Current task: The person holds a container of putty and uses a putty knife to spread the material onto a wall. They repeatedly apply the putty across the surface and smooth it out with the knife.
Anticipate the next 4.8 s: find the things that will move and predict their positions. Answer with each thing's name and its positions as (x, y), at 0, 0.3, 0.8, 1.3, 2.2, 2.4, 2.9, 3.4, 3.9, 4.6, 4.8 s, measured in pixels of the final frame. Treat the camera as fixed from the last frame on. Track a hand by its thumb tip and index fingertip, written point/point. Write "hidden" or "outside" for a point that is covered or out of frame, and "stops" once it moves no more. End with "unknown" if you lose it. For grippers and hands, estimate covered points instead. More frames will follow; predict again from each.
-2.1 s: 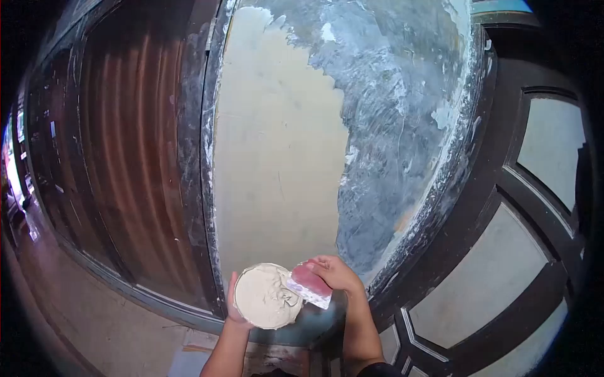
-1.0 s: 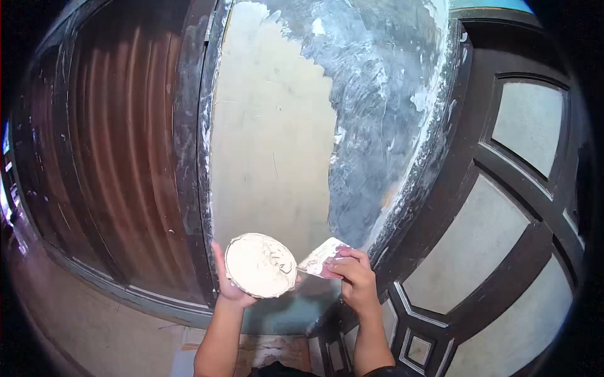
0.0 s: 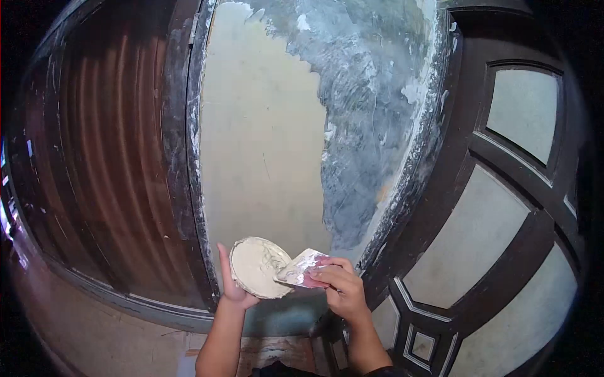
round container of putty: (261, 268) (253, 278) (184, 316) (168, 330) (163, 344) (164, 344) (165, 344) (164, 343) (163, 338) (178, 320) (181, 318)
pink flat putty knife: (304, 270) (309, 266) (294, 263) (234, 280) (226, 272) (225, 283) (223, 271) (221, 271) (226, 284) (200, 294) (201, 296)
left hand: (216, 246)/(268, 240) (209, 263)/(263, 254) (146, 314)/(177, 293) (135, 333)/(158, 310) (131, 349)/(148, 326) (133, 350)/(150, 326) (133, 351)/(149, 326) (131, 349)/(149, 323) (131, 344)/(149, 319) (142, 322)/(167, 300) (144, 320)/(171, 298)
right hand: (327, 283)/(314, 275) (324, 273)/(321, 267) (305, 267)/(303, 263) (241, 281)/(240, 279) (230, 274)/(229, 273) (230, 286)/(230, 286) (229, 274)/(230, 274) (228, 275)/(228, 275) (231, 284)/(233, 286) (220, 308)/(205, 305) (221, 309)/(207, 306)

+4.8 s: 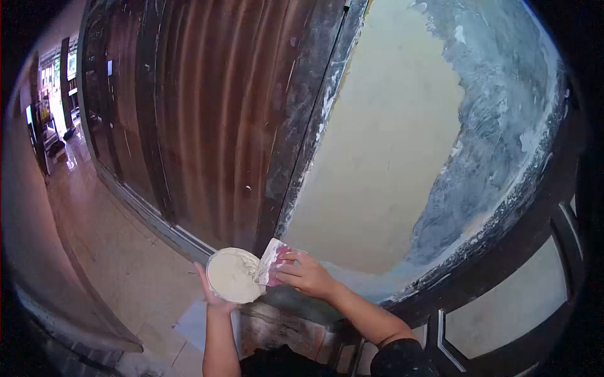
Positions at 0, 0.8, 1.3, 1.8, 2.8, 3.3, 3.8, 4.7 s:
round container of putty: (236, 275) (236, 276) (220, 285) (212, 289) (220, 287) (219, 288) (218, 287) (269, 274)
pink flat putty knife: (272, 262) (280, 259) (299, 255) (299, 248) (303, 256) (304, 253) (300, 260) (320, 263)
left hand: (193, 264)/(234, 252) (193, 264)/(239, 251) (176, 277)/(217, 258) (169, 284)/(209, 265) (177, 280)/(218, 263) (175, 281)/(218, 263) (173, 280)/(216, 260) (222, 256)/(268, 245)
right hand: (286, 282)/(274, 275) (294, 271)/(285, 266) (303, 257)/(303, 256) (304, 253)/(305, 251) (304, 261)/(305, 259) (309, 258)/(308, 257) (305, 260)/(304, 259) (329, 286)/(318, 274)

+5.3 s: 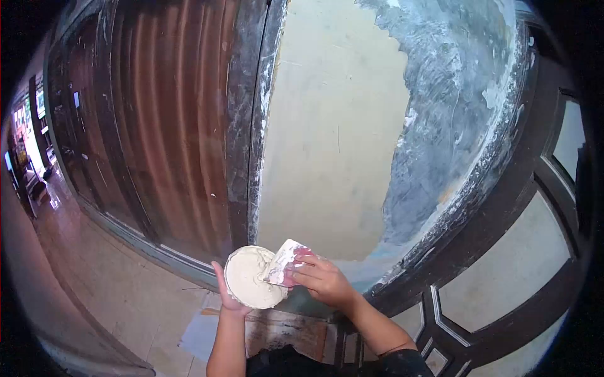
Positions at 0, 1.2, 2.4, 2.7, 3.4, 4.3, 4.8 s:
round container of putty: (255, 277) (256, 276) (246, 292) (239, 296) (236, 302) (274, 291) (286, 296)
pink flat putty knife: (289, 264) (376, 261) (369, 268) (368, 270) (369, 267) (356, 265) (333, 289)
left hand: (210, 262)/(255, 250) (209, 274)/(255, 250) (197, 288)/(242, 265) (193, 290)/(236, 270) (190, 295)/(234, 275) (223, 275)/(281, 263) (236, 275)/(295, 267)
right hand: (305, 283)/(291, 275) (382, 261)/(381, 260) (376, 269)/(377, 266) (380, 270)/(377, 264) (377, 269)/(376, 265) (371, 275)/(365, 269) (342, 309)/(332, 303)

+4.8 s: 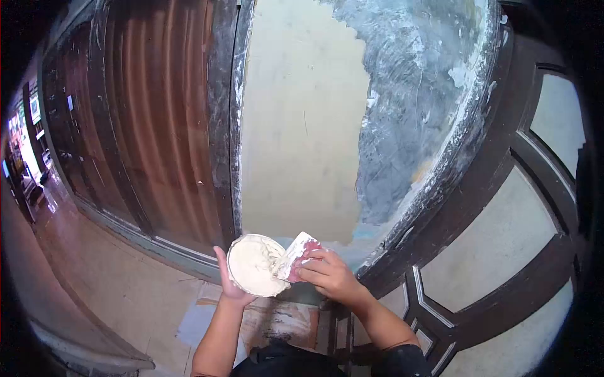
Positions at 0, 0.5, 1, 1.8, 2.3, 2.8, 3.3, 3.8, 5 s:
round container of putty: (258, 266) (273, 268) (257, 284) (243, 283) (245, 284) (261, 278) (269, 263) (273, 261) (247, 277)
pink flat putty knife: (300, 258) (316, 250) (333, 247) (336, 239) (328, 251) (335, 234) (316, 252) (310, 256) (332, 247)
left hand: (213, 246)/(266, 239) (228, 248)/(281, 241) (211, 274)/(260, 260) (201, 274)/(245, 257) (203, 277)/(245, 259) (215, 268)/(263, 252) (226, 249)/(269, 237) (230, 247)/(275, 236) (206, 273)/(249, 255)
right hand: (311, 279)/(298, 271) (330, 264)/(322, 259) (339, 246)/(339, 244) (343, 244)/(340, 240) (336, 252)/(333, 249) (342, 238)/(340, 234) (326, 269)/(317, 265) (324, 267)/(316, 264) (341, 250)/(339, 247)

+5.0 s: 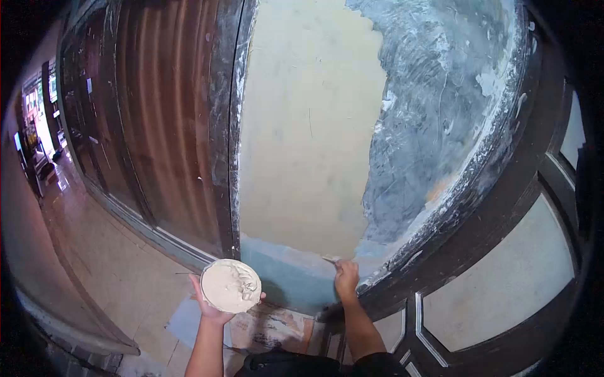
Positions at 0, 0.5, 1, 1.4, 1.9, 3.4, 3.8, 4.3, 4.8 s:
round container of putty: (230, 286) (227, 287) (220, 287) (218, 288) (220, 287) (266, 274) (275, 280) (271, 287) (256, 289)
pink flat putty knife: (331, 262) (343, 257) (343, 266) (332, 267) (343, 258) (315, 264) (316, 262) (381, 239) (366, 253)
left hand: (188, 274)/(236, 262) (183, 275)/(230, 262) (177, 276)/(222, 261) (176, 279)/(220, 263) (176, 277)/(223, 262) (216, 247)/(279, 242) (226, 252)/(289, 248) (224, 261)/(283, 260) (210, 268)/(264, 262)
right hand: (341, 266)/(339, 262) (350, 263)/(350, 261) (349, 270)/(350, 268) (340, 271)/(339, 268) (350, 262)/(348, 256) (327, 286)/(316, 278) (329, 281)/(320, 272) (393, 245)/(391, 239) (373, 254)/(373, 252)

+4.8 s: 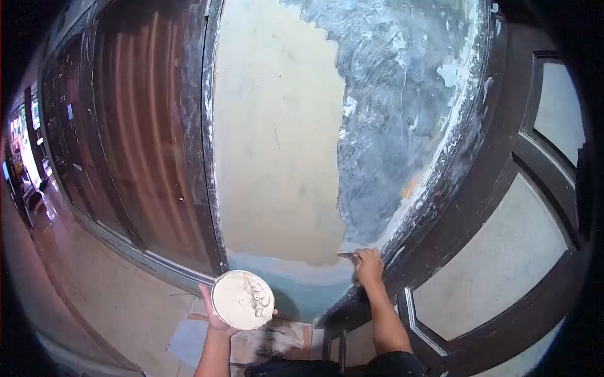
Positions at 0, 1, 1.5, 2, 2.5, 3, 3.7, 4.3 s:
round container of putty: (243, 300) (241, 301) (239, 300) (257, 279) (257, 275) (269, 281) (258, 293) (241, 301)
pink flat putty knife: (348, 255) (351, 248) (340, 264) (326, 247) (308, 261) (303, 264) (362, 241) (348, 258)
left hand: (197, 283)/(247, 273) (197, 284)/(246, 275) (193, 284)/(245, 276) (205, 256)/(268, 249) (204, 247)/(263, 239) (217, 253)/(278, 248) (210, 272)/(267, 264) (194, 283)/(248, 272)
right hand: (355, 256)/(356, 253) (360, 252)/(359, 246) (349, 266)/(348, 262) (345, 258)/(332, 253) (321, 285)/(312, 277) (321, 284)/(310, 279) (377, 253)/(373, 247) (357, 259)/(357, 257)

